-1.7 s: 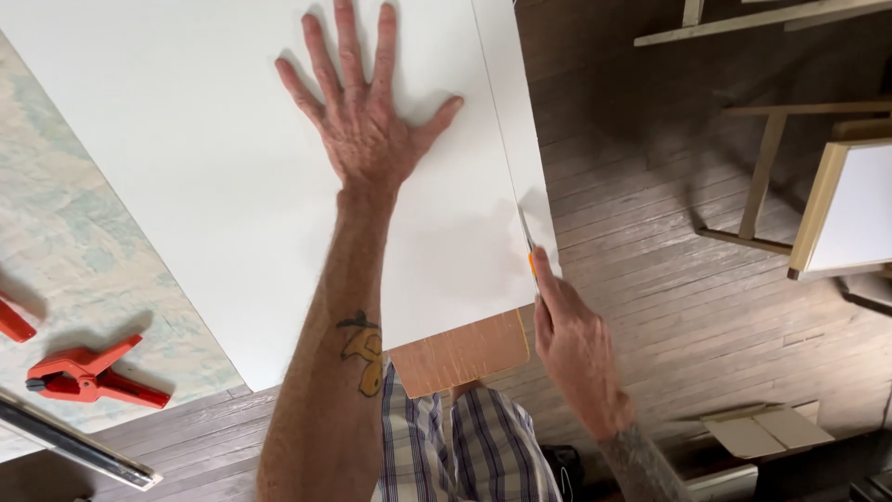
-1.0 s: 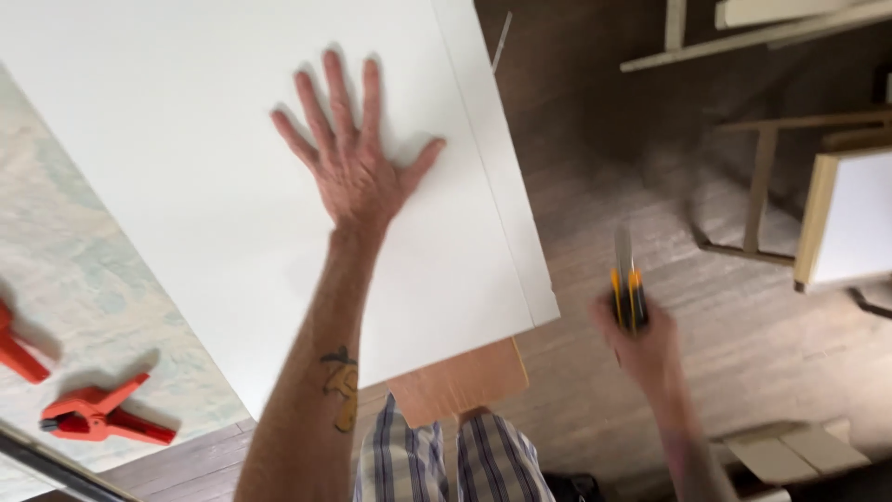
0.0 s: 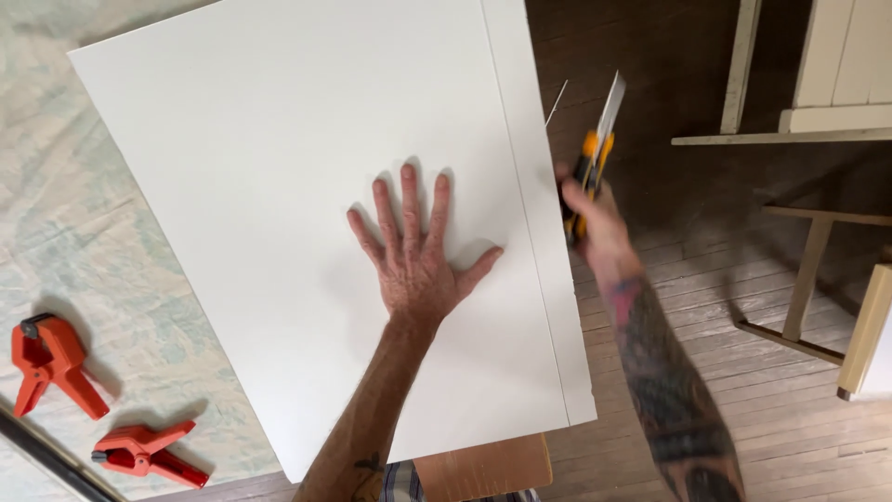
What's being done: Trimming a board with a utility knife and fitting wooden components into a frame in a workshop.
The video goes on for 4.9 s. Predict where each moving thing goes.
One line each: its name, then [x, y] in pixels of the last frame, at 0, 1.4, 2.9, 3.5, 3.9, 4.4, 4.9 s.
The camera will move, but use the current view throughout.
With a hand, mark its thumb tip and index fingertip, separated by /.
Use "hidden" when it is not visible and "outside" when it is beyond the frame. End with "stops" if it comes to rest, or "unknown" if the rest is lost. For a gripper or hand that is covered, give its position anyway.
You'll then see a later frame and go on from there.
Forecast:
orange and black utility knife: [595, 156] outside [532, 214] [561, 351] [578, 436] outside [500, 18]
right hand: [560, 195]/[560, 182] [500, 52]/outside [540, 255]/[537, 195] [565, 391]/[567, 346] [584, 483]/[586, 439] outside/[651, 490] [506, 63]/outside

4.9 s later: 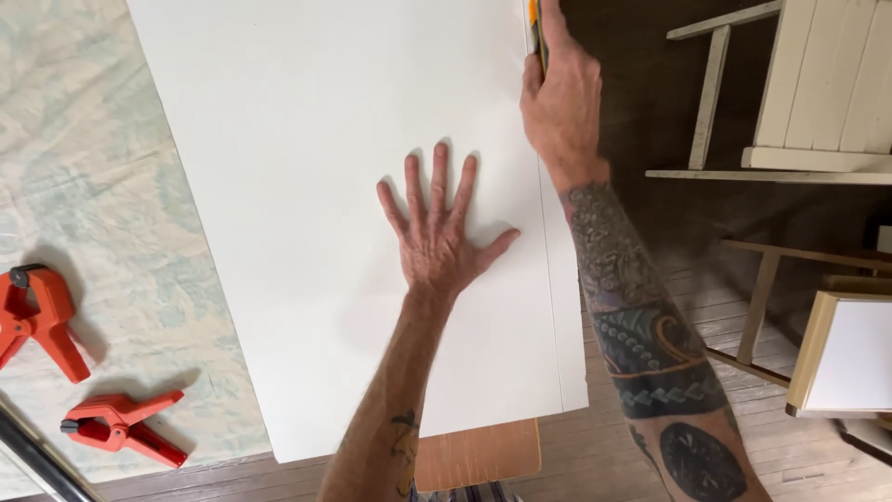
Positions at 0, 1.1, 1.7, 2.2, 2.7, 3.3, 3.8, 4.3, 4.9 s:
orange and black utility knife: [535, 20] [535, 11] [535, 18] [540, 72] [550, 202] [554, 332] [567, 323] [571, 333] [575, 421]
left hand: [519, 228]/[473, 159] [521, 228]/[477, 156] [522, 239]/[486, 159] [519, 239]/[483, 159] [520, 234]/[480, 158] [523, 229]/[481, 165] [503, 298]/[487, 221] [496, 356]/[501, 252] [492, 351]/[494, 248]
right hand: [533, 62]/outside [535, 55]/outside [537, 61]/outside [545, 113]/[546, 48] [553, 244]/[556, 188] [558, 378]/[562, 332] [568, 366]/[570, 316] [572, 370]/[573, 318] [580, 466]/[581, 418]

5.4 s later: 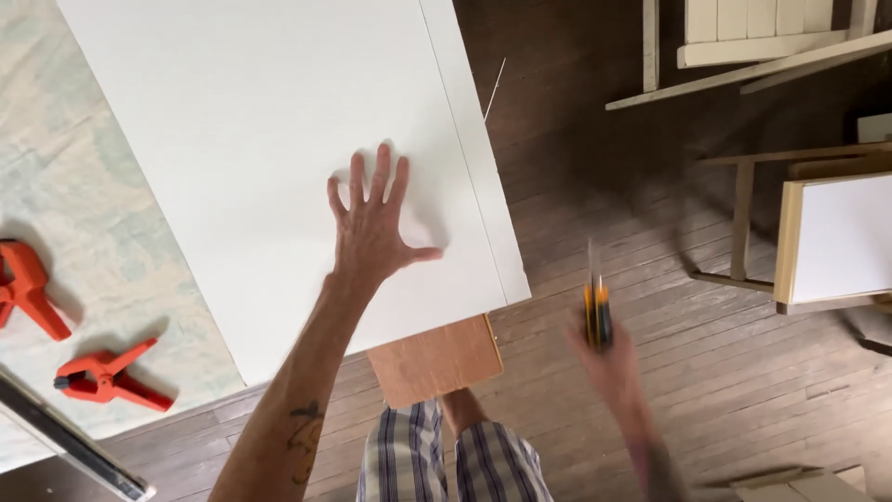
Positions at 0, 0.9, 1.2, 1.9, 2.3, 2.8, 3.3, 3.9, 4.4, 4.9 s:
orange and black utility knife: [596, 301] [522, 166] [501, 68] [485, 28] [484, 46] outside outside outside [463, 118] [503, 251]
white foam board: [300, 132] [304, 116] [308, 122] [311, 128] [309, 137] [299, 112] stops
left hand: [436, 253]/[402, 157] [434, 224]/[401, 157] [435, 219]/[405, 154] [409, 124]/[372, 46] [410, 123]/[374, 50] [409, 120]/[372, 45] [404, 108]/[362, 29] [409, 111]/[360, 28] [412, 123]/[364, 30] [413, 120]/[358, 37]
right hand: [570, 336]/[578, 339] [503, 199]/[514, 188] [472, 101]/[476, 97] [469, 65]/[476, 67] [474, 78]/[464, 82] outside outside [424, 7]/outside [473, 154]/[466, 102] [508, 284]/[507, 244]

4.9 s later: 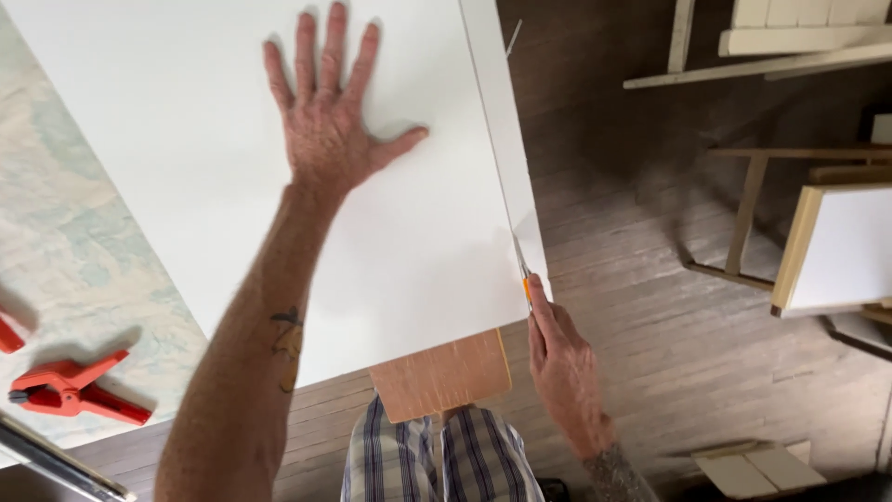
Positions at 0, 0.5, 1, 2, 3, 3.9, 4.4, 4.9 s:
orange and black utility knife: [528, 289] [581, 442] outside outside [522, 220] [562, 334] [635, 311] [559, 173]
white foam board: [286, 112] [286, 112] [286, 112] [286, 112] [286, 112] [286, 112] [286, 112] [359, 159]
brown wooden plank: [442, 375] [442, 375] [442, 375] [442, 375] [442, 375] [442, 375] [442, 375] [465, 372]
left hand: [433, 131]/[374, 28] [434, 131]/[376, 28] [432, 132]/[375, 24] [433, 130]/[376, 21] [481, 184]/[449, 92] [486, 194]/[449, 96] [455, 218]/[414, 162] [426, 384]/[413, 372]
right hand: [531, 325]/[534, 284] [587, 462]/[579, 418] outside [467, 10]/outside [526, 254]/[528, 208] [573, 373]/[571, 335] [597, 336]/[610, 333] [534, 212]/[541, 178]

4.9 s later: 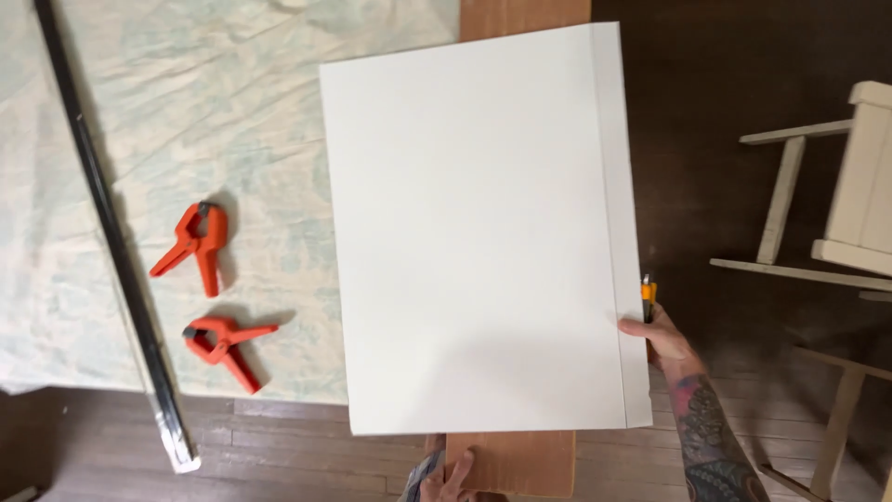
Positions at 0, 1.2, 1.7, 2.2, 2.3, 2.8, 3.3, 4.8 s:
orange and black utility knife: [648, 298] [706, 326] [703, 324] [636, 276] [634, 269] [640, 253] [645, 240] [626, 284]
white foam board: [485, 237] [543, 229] [558, 224] [502, 173] [496, 166] [499, 170] [496, 166] [459, 239]
brown wooden plank: [511, 463] [216, 213] [329, 217] [418, 219] [430, 221] [449, 203] [469, 196] [469, 196]
left hand: [472, 459]/[461, 443] [18, 360]/[41, 385] unknown
right hand: [619, 325]/[628, 300] [674, 344]/[675, 323] [664, 341]/[672, 312] [605, 290]/[625, 263] [600, 281]/[612, 259] [601, 263]/[608, 250] [605, 250]/[617, 231] [590, 299]/[616, 288]

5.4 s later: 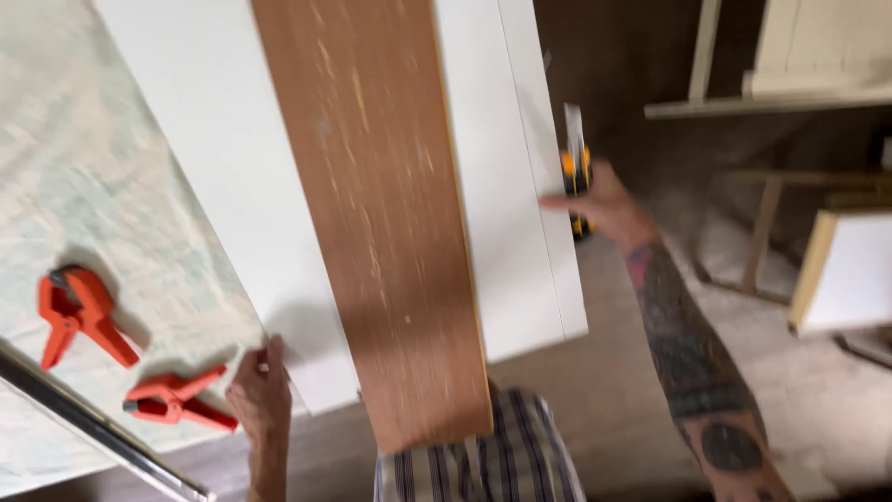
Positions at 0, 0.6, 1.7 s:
orange and black utility knife: [577, 174] [582, 166] [691, 183]
white foam board: [355, 160] [367, 141] [392, 168]
left hand: [275, 341]/[278, 365] [302, 299]/[276, 310] [656, 253]/[645, 230]
right hand: [543, 203]/[573, 170] [548, 188]/[569, 177] [685, 204]/[684, 173]

